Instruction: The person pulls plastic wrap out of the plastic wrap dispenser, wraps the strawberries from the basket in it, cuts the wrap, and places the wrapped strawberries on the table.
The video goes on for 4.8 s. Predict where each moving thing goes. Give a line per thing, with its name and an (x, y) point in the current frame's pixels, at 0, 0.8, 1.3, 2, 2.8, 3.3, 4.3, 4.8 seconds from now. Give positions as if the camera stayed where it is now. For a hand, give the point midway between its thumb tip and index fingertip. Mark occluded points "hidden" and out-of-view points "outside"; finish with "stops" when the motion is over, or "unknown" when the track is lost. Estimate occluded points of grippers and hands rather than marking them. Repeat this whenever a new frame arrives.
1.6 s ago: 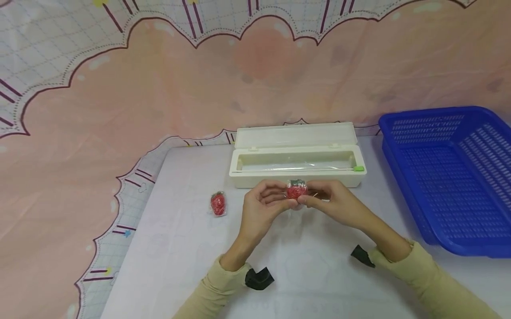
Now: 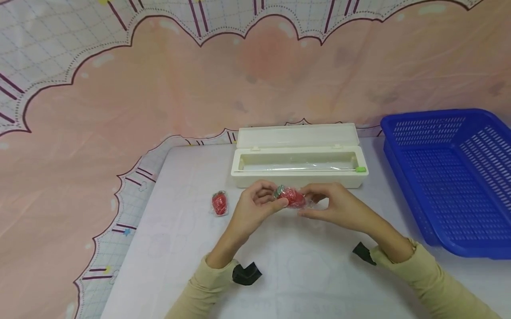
plastic-wrapped red strawberry: (291, 197) (297, 215) (297, 207) (298, 203) (301, 202) (302, 199) (301, 200) (296, 195)
left hand: (278, 196) (293, 219) (292, 212) (294, 206) (297, 211) (297, 204) (296, 205) (292, 201)
right hand: (291, 209) (300, 207) (304, 180) (292, 187) (292, 184) (293, 180) (291, 176) (290, 186)

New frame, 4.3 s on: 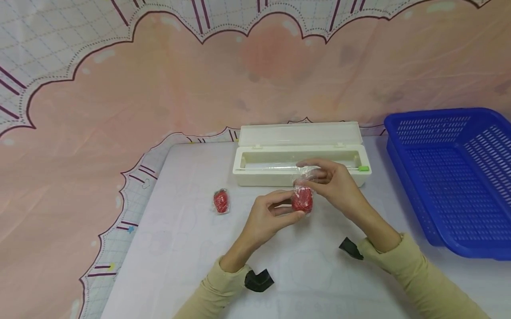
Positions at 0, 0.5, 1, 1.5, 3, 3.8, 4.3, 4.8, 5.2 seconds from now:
plastic-wrapped red strawberry: (303, 199) (298, 194) (299, 195) (298, 193) (297, 189) (299, 187) (301, 194) (295, 198) (293, 196)
left hand: (298, 204) (294, 200) (291, 198) (291, 196) (289, 193) (290, 192) (291, 197) (285, 192) (283, 187)
right hand: (293, 176) (292, 185) (294, 186) (293, 188) (294, 191) (296, 189) (295, 188) (292, 199) (288, 199)

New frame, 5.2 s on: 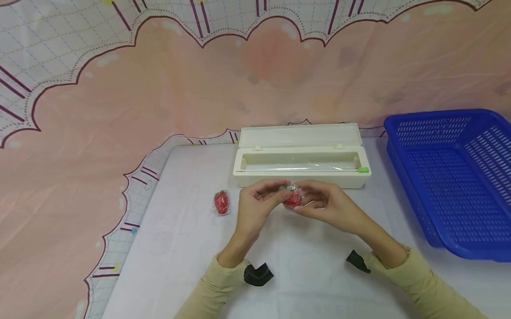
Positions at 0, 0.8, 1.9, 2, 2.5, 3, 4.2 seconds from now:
plastic-wrapped red strawberry: (292, 197) (292, 189) (238, 196) (231, 196) (204, 199) (203, 208) (202, 210)
left hand: (282, 188) (284, 190) (229, 190) (222, 190) (196, 195) (195, 202) unknown
right hand: (288, 200) (289, 193) (297, 194) (300, 194) (314, 194) (321, 196) unknown

